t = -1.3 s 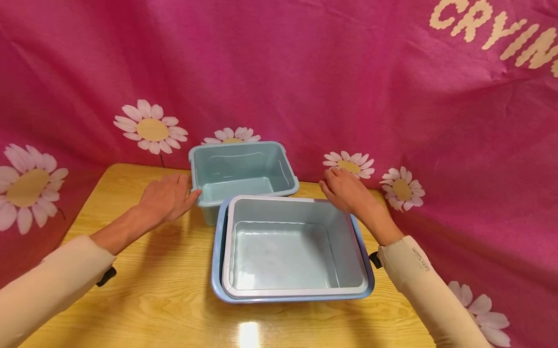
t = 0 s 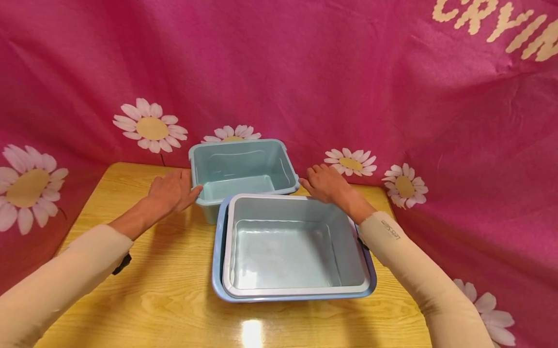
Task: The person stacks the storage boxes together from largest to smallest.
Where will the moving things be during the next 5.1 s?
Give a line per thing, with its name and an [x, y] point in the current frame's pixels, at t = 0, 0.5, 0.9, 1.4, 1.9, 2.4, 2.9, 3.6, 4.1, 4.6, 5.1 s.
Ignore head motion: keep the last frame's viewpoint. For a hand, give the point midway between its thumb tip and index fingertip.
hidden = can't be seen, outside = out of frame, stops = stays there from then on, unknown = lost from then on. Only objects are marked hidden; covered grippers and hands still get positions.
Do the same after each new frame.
light teal plastic storage box: [243, 174] [243, 174] [241, 173] [242, 174] [244, 174] [243, 173] [244, 173] [249, 169] [252, 161] [255, 153] [259, 148]
left hand: [202, 182] [203, 182] [202, 185] [202, 186] [205, 183] [204, 184] [203, 182] [207, 173] [208, 162] [208, 155] [207, 148]

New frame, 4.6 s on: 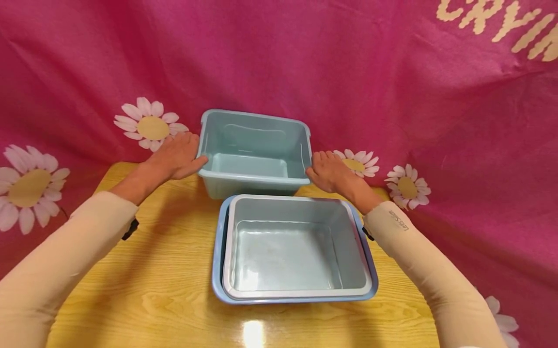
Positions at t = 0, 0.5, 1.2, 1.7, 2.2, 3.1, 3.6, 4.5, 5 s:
light teal plastic storage box: [255, 154] [259, 148] [268, 144] [274, 142] [274, 141] [280, 146] [287, 154] [296, 174] [298, 189]
left hand: [209, 155] [208, 149] [211, 145] [213, 144] [210, 145] [211, 152] [214, 163] [216, 189] [214, 205]
right hand: [315, 168] [322, 165] [334, 162] [344, 157] [347, 156] [359, 166] [372, 176] [387, 199] [391, 214]

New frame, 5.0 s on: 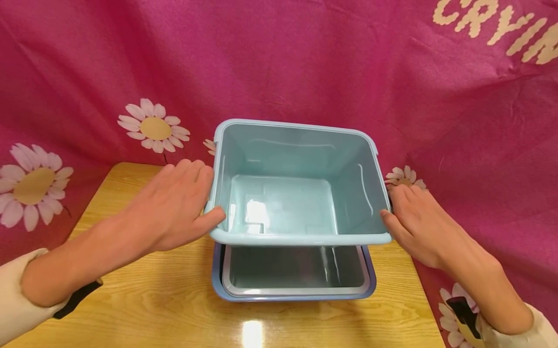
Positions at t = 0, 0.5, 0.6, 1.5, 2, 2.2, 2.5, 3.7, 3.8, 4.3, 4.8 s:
light teal plastic storage box: [298, 187] [299, 196] [299, 197] [304, 208] [305, 211] [305, 214] [305, 216] [303, 226] [302, 227] [301, 230] [299, 234]
left hand: [215, 201] [218, 208] [219, 209] [223, 219] [226, 221] [228, 223] [230, 226] [231, 234] [232, 234] [232, 236] [234, 239]
right hand: [389, 212] [390, 221] [391, 223] [395, 229] [394, 233] [392, 235] [390, 238] [380, 244] [380, 245] [377, 246] [373, 251]

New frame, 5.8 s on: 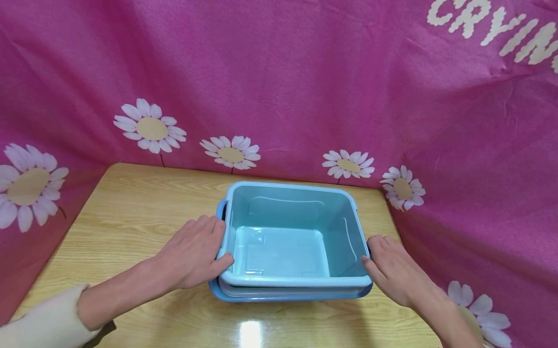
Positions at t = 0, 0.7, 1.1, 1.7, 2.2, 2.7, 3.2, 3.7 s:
light teal plastic storage box: [293, 237] [291, 237] [291, 238] [291, 240] [291, 241] [290, 240] [282, 239] hidden
right hand: [365, 252] [363, 250] [362, 252] [361, 255] [362, 255] [360, 253] [350, 252] unknown

